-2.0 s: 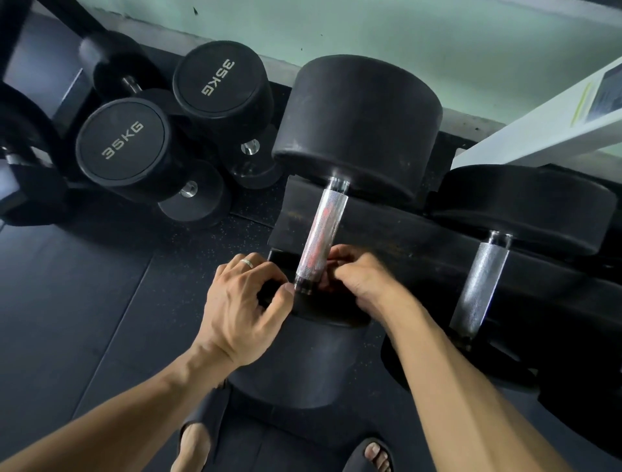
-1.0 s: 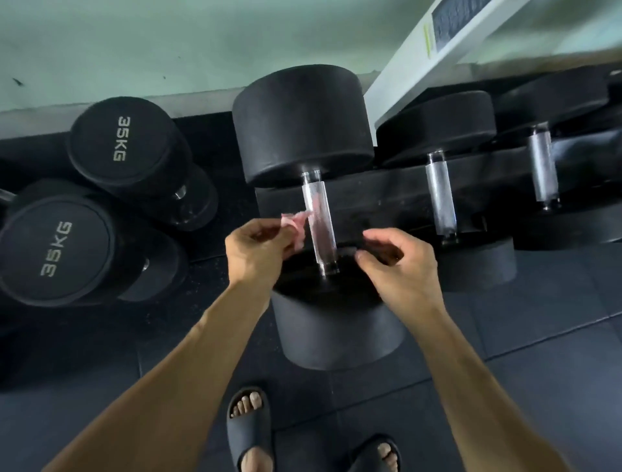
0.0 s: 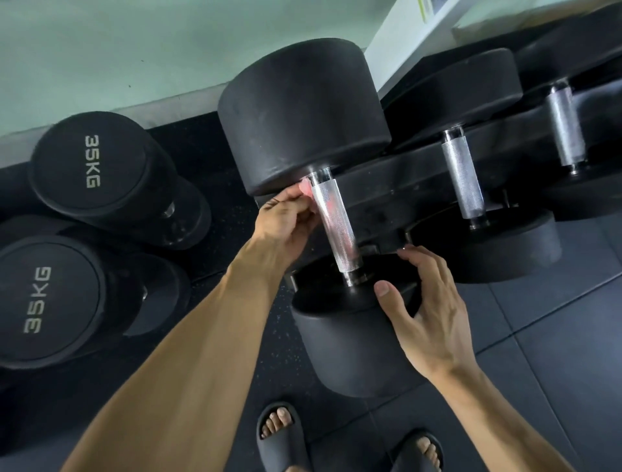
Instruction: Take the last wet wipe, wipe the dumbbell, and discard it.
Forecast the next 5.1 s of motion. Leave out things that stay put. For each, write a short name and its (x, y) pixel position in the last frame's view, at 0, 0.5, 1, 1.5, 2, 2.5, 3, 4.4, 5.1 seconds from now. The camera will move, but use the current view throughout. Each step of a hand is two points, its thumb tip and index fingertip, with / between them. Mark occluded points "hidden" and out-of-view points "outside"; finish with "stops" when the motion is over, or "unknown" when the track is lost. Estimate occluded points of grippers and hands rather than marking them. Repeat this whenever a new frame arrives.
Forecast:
pink wet wipe: (306, 188) (316, 214) (305, 187) (311, 211) (316, 220) (330, 264) (335, 270) (308, 187) (309, 190)
left hand: (315, 207)/(317, 187) (323, 241)/(333, 225) (314, 206)/(311, 189) (321, 232)/(322, 218) (319, 230)/(316, 218) (332, 269)/(329, 262) (336, 273)/(331, 267) (314, 199)/(298, 194) (314, 209)/(307, 197)
right hand: (383, 284)/(393, 249) (382, 281)/(394, 252) (377, 286)/(396, 251) (377, 282)/(394, 256) (377, 282)/(392, 259) (378, 281)/(393, 260) (380, 280)/(393, 262) stops

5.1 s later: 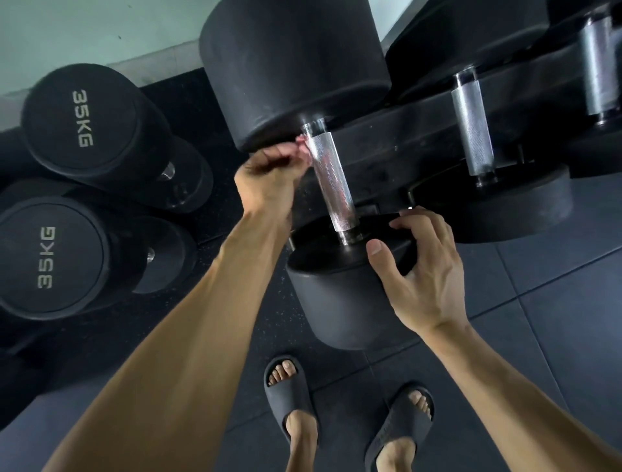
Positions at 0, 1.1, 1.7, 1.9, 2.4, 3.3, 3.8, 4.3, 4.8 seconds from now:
pink wet wipe: (302, 145) (330, 204) (319, 172) (325, 183) (322, 135) (332, 158) (324, 156) (340, 222) (342, 192)
left hand: (309, 166)/(301, 152) (335, 214)/(324, 204) (326, 177)/(314, 165) (333, 188)/(319, 176) (326, 138)/(312, 136) (343, 154)/(331, 155) (326, 157)/(323, 155) (347, 226)/(342, 221) (352, 194)/(338, 188)

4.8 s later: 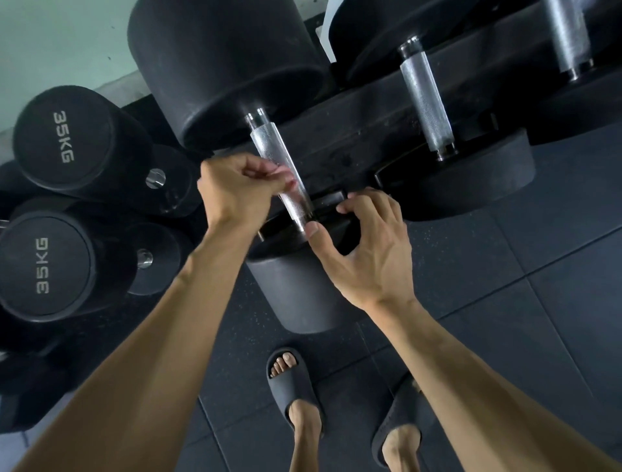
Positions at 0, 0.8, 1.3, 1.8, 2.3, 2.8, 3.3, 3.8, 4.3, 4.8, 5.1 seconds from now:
pink wet wipe: (286, 180) (284, 160) (295, 163) (292, 163) (307, 219) (443, 227) hidden hidden hidden hidden hidden
left hand: (297, 181)/(281, 176) (286, 158)/(291, 149) (284, 157)/(299, 155) (290, 155)/(299, 155) (309, 206)/(314, 206) (443, 230)/(457, 223) outside unknown
right hand: (313, 223)/(336, 211) (315, 222)/(337, 212) (319, 224)/(336, 209) (321, 223)/(338, 211) (316, 222)/(341, 206) (434, 233)/(433, 221) unknown

